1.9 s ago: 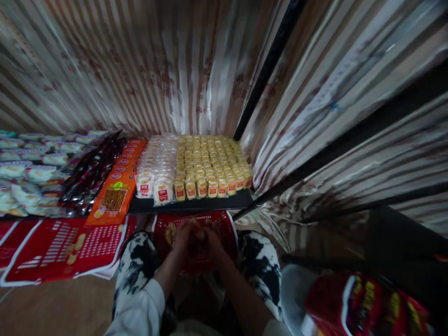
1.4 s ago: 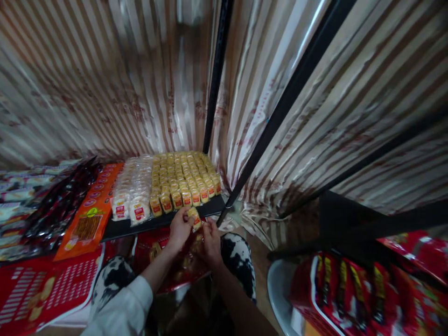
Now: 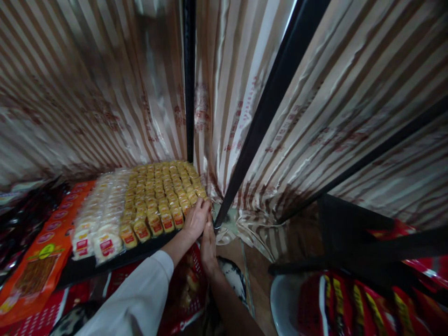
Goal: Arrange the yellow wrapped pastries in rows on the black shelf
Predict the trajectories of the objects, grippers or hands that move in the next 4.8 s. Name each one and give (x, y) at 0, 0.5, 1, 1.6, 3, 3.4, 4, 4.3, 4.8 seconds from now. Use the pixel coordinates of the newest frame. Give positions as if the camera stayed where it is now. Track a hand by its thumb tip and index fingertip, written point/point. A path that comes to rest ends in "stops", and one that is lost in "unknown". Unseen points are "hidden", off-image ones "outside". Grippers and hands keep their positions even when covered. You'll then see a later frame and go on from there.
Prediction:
yellow wrapped pastry: hidden hidden hidden hidden hidden hidden (185, 243) (196, 217) (198, 211)
left hand: (208, 210)/(211, 206) (208, 216)/(211, 209) (206, 220)/(212, 213) (181, 262)/(189, 259) unknown
right hand: (209, 222)/(207, 212) (209, 221)/(208, 210) (206, 222)/(207, 213) (185, 261)/(186, 252) unknown

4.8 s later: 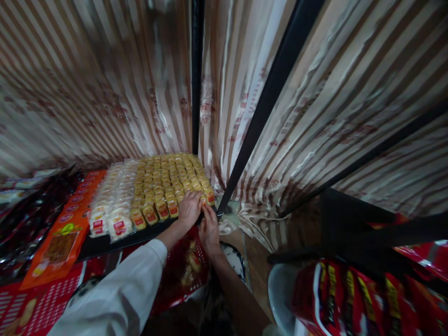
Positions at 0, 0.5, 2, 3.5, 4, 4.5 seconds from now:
left hand: (201, 200)/(203, 193) (200, 206)/(204, 199) (201, 216)/(204, 206) (144, 266)/(146, 265) unknown

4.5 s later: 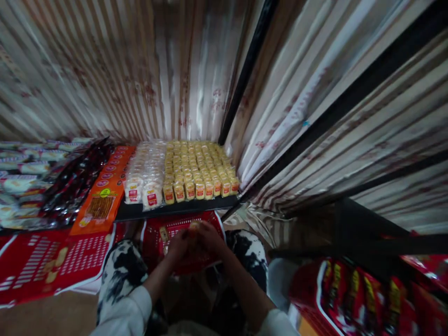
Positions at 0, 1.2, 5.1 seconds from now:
yellow wrapped pastry: (194, 229) (227, 192) (226, 189)
left hand: (190, 237)/(192, 231) (227, 198)/(225, 193) (170, 225)/(172, 229)
right hand: (195, 226)/(194, 225) (233, 214)/(232, 202) (174, 229)/(173, 229)

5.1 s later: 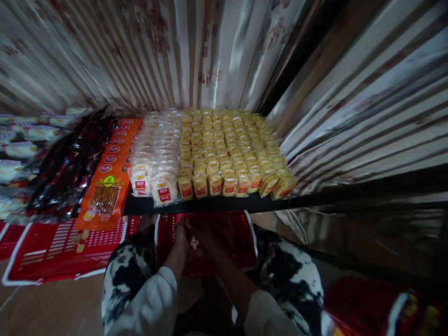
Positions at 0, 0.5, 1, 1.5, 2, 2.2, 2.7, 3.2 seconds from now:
yellow wrapped pastry: hidden (205, 232) (230, 227) (261, 195) (261, 188) (260, 188) (259, 186) (257, 184)
left hand: (186, 218)/(188, 222) (198, 232)/(199, 231) (233, 230)/(229, 223) (266, 205)/(267, 193) (265, 195)/(262, 182) (263, 194)/(259, 183) (262, 205)/(265, 193) (255, 204)/(260, 191)
right hand: (191, 223)/(190, 222) (214, 232)/(214, 226) (240, 236)/(238, 228) (268, 229)/(268, 211) (266, 218)/(265, 196) (268, 216)/(268, 195) (267, 212)/(268, 191) (266, 209)/(269, 189)

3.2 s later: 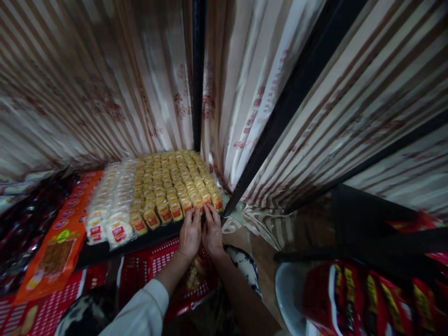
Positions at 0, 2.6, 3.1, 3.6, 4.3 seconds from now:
yellow wrapped pastry: hidden hidden hidden (180, 253) (201, 208)

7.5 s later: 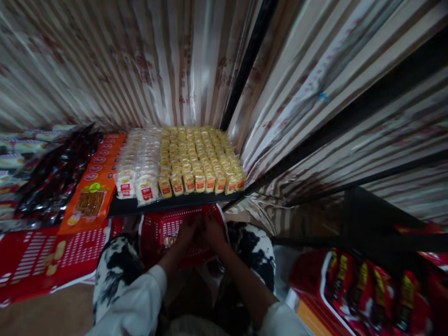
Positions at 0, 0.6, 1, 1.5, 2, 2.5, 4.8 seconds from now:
yellow wrapped pastry: hidden (186, 218) (185, 206) (190, 184) (189, 184) (189, 184) (191, 188)
left hand: (199, 218)/(200, 219) (181, 224)/(181, 218) (181, 214)/(181, 206) (189, 192)/(188, 183) (186, 194)/(184, 183) (187, 201)/(190, 191) unknown
right hand: (204, 226)/(202, 218) (191, 228)/(190, 221) (190, 220)/(189, 212) (197, 207)/(193, 194) (196, 206)/(192, 190) (191, 204)/(190, 190) (189, 231)/(189, 229)

